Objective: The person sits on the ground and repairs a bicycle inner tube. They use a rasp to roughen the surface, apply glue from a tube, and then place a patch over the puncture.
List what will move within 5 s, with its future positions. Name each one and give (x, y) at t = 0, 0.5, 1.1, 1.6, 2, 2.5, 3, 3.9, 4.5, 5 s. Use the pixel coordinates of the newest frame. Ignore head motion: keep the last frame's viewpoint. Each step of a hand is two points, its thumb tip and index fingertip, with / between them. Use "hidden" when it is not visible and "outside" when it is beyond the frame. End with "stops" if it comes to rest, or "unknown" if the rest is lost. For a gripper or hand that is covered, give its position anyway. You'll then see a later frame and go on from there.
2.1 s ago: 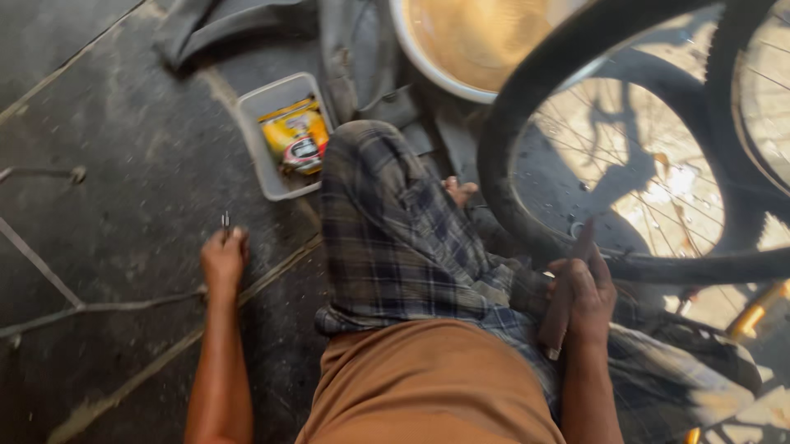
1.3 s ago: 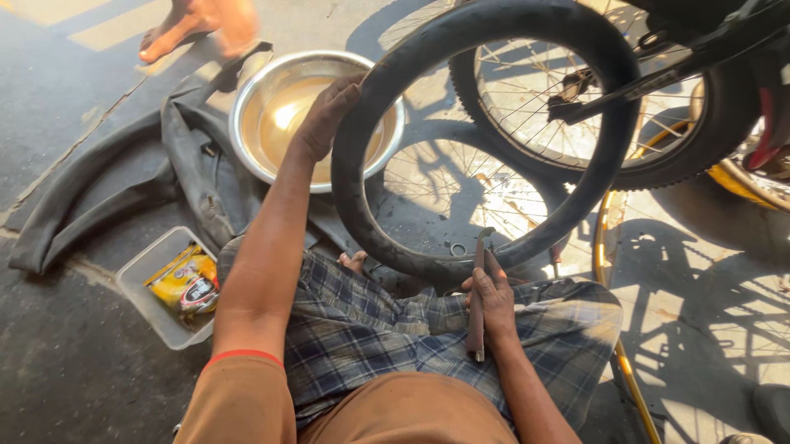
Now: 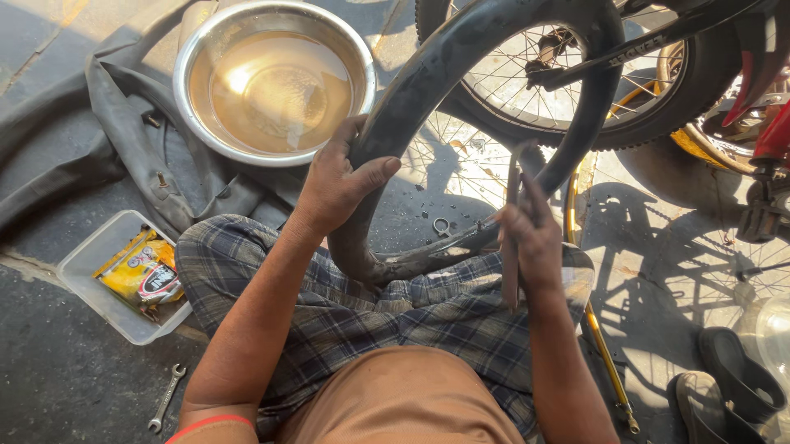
inflated black inner tube: (426, 80) (436, 79) (423, 143) (428, 87) (437, 102) (468, 102) (481, 98) (456, 101) (475, 105) (499, 92)
flat reddish-brown sandpaper rasp: (511, 232) (510, 293) outside (606, 250) (615, 292) (571, 205) (575, 115) (459, 307) (543, 109) (602, 91)
left hand: (398, 164)/(376, 121) (397, 182)/(387, 103) (432, 216)/(415, 133) (404, 167)/(409, 113) (416, 191)/(410, 124) (440, 224)/(414, 108) (441, 236)/(427, 117) (433, 215)/(428, 115) (446, 226)/(438, 111) (454, 239)/(438, 125)
right hand: (506, 211)/(526, 173) (510, 273)/(496, 242) (433, 22)/(398, 11) (575, 247)/(626, 217) (585, 276)/(639, 266) (550, 210)/(599, 168) (630, 26)/outside (468, 271)/(476, 231) (585, 47)/(625, 7) (584, 83)/(640, 28)

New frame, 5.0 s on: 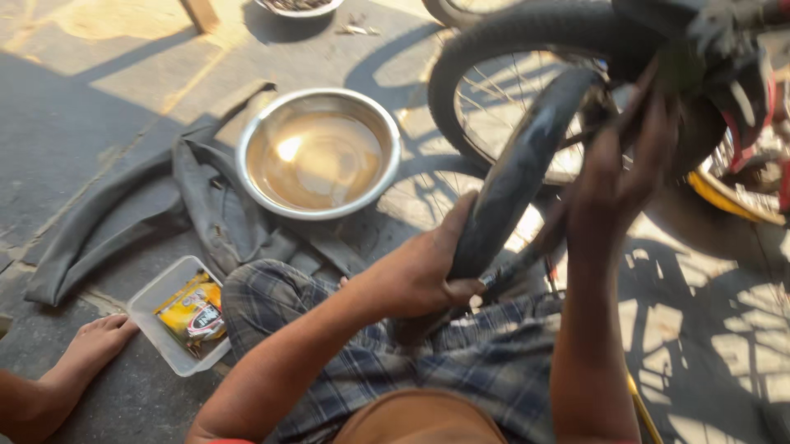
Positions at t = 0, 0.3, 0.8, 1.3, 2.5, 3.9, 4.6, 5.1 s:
inflated black inner tube: (525, 154) (493, 139) (494, 148) (481, 156) (508, 144) (501, 145) (473, 122) (469, 118)
flat reddish-brown sandpaper rasp: (611, 154) (526, 155) (551, 117) (572, 243) (570, 187) (567, 225) (540, 279) (536, 283)
left hand: (479, 286)/(464, 183) (463, 269)/(452, 174) (466, 270)/(451, 171) (452, 254)/(448, 173) (467, 270)/(450, 176) (461, 267)/(446, 178) (452, 235)/(443, 148) (455, 227)/(439, 149)
right hand: (593, 148)/(639, 102) (527, 155)/(552, 105) (543, 122)/(577, 71) (585, 242)/(575, 190) (564, 164)/(604, 115) (569, 217)/(575, 184) (545, 256)/(543, 232) (543, 261)/(540, 238)

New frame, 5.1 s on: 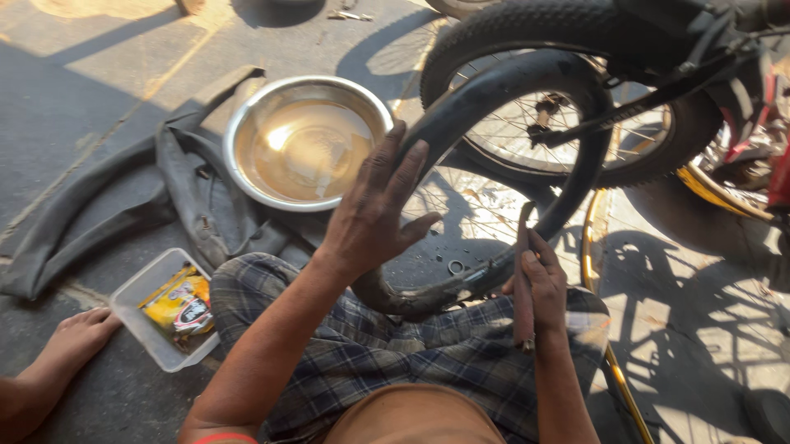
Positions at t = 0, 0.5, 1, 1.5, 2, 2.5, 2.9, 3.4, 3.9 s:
inflated black inner tube: (454, 113) (450, 109) (453, 117) (466, 145) (478, 166) (504, 153) (494, 157) (500, 157) (519, 162)
flat reddish-brown sandpaper rasp: (523, 277) (520, 277) (520, 280) (527, 282) (505, 174) (541, 163) (553, 242) (541, 174) (593, 187)
left hand: (443, 222)/(426, 144) (439, 218)/(429, 151) (443, 220)/(432, 151) (430, 243)/(439, 166) (460, 271)/(446, 174) (459, 270)/(448, 179) (448, 258)/(447, 178) (439, 274)/(449, 180) (450, 282)/(455, 184)
right hand: (530, 255)/(527, 233) (526, 252)/(521, 230) (528, 256)/(521, 236) (532, 260)/(540, 225) (512, 111)/(542, 76) (569, 113)/(605, 82) (556, 231)/(571, 199) (571, 123)/(608, 84) (600, 156)/(647, 120)

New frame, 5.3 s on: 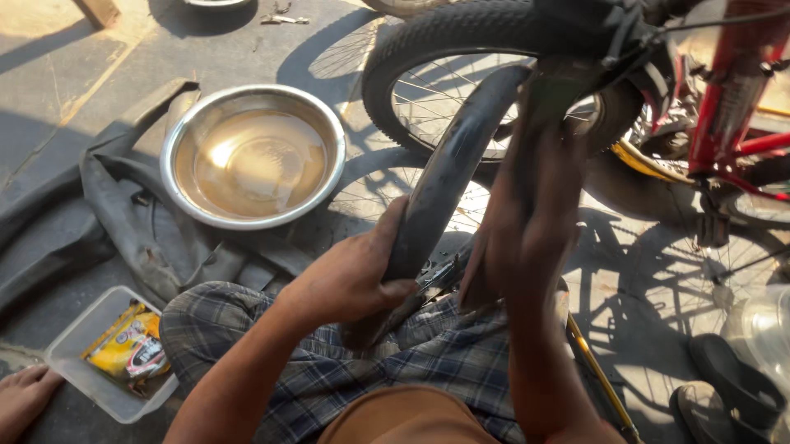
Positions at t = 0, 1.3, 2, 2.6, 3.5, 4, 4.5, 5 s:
inflated black inner tube: (459, 154) (391, 139) (390, 138) (396, 171) (421, 166) (421, 170) (419, 154) (392, 145)
flat reddish-brown sandpaper rasp: (518, 185) (434, 333) (435, 330) (454, 318) (461, 251) (454, 236) (406, 263) (465, 254)
left hand: (409, 287)/(395, 193) (393, 235)/(370, 176) (390, 227)/(360, 171) (368, 264)/(374, 205) (382, 281)/(370, 203) (392, 276)/(386, 198) (379, 267)/(374, 186) (359, 255)/(350, 188)
right hand: (489, 170)/(525, 119) (429, 313)/(429, 286) (428, 311)/(429, 286) (456, 295)/(449, 278) (444, 284)/(471, 231) (442, 205)/(478, 156) (429, 209)/(443, 156) (487, 231)/(468, 213)

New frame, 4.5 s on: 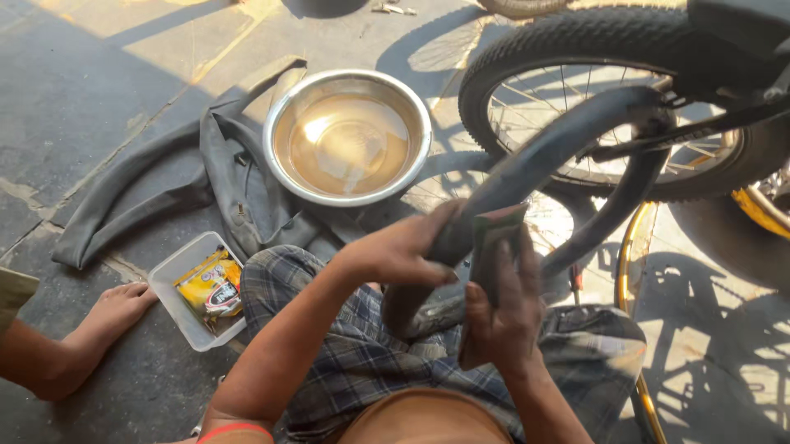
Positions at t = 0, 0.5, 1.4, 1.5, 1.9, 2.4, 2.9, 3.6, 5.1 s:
inflated black inner tube: (525, 170) (496, 155) (518, 183) (535, 168) (538, 186) (533, 181) (514, 174) (460, 201) (493, 142)
flat reddish-brown sandpaper rasp: (490, 277) (539, 281) (498, 292) (494, 264) (487, 297) (492, 286) (479, 263) (563, 331) (506, 324)
left hand: (456, 273)/(466, 192) (439, 257)/(441, 189) (453, 288)/(457, 211) (456, 291)/(462, 221) (457, 287)/(467, 209) (458, 286)/(466, 202) (451, 287)/(453, 200) (426, 266)/(444, 203) (448, 230)/(447, 166)
right hand: (528, 229)/(557, 179) (571, 263)/(551, 240) (486, 293)/(516, 252) (497, 238)/(523, 199) (506, 260)/(539, 217) (496, 264)/(513, 228) (469, 237)/(487, 193) (568, 309)/(575, 284) (500, 304)/(510, 285)

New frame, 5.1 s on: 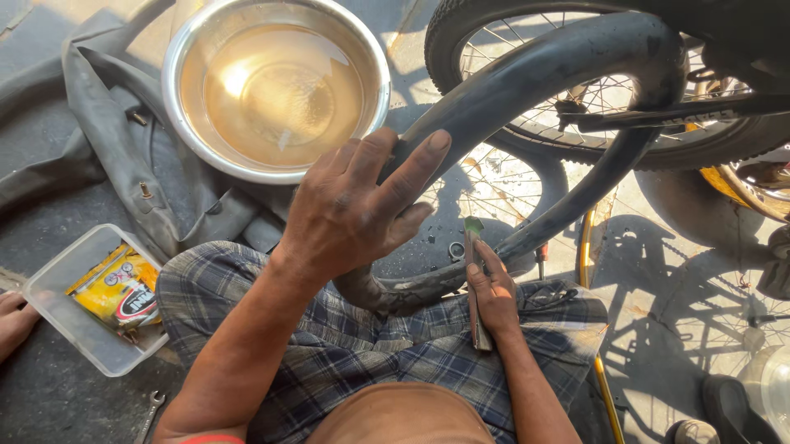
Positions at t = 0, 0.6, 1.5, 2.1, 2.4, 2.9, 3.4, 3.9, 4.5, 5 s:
inflated black inner tube: (488, 99) (480, 104) (468, 111) (470, 141) (470, 137) (506, 141) (517, 151) (500, 148) (487, 155) (494, 183)
flat reddish-brown sandpaper rasp: (476, 284) (480, 282) (482, 282) (480, 282) (482, 281) (513, 263) (591, 251) (574, 194) (534, 225) (558, 187)
left hand: (426, 209)/(431, 137) (436, 219)/(435, 160) (430, 219)/(402, 123) (409, 246)/(412, 163) (418, 242)/(417, 164) (434, 269)/(430, 171) (448, 277)/(449, 178) (433, 263)/(430, 173) (423, 275)/(429, 188) (455, 292)/(446, 195)
right hand: (471, 265)/(478, 242) (476, 267)/(482, 242) (477, 265)/(482, 240) (473, 264)/(480, 240) (478, 263)/(485, 238) (492, 284)/(523, 242) (565, 220)/(630, 168) (565, 192)/(613, 156) (520, 237)/(558, 195) (583, 142)/(636, 103)

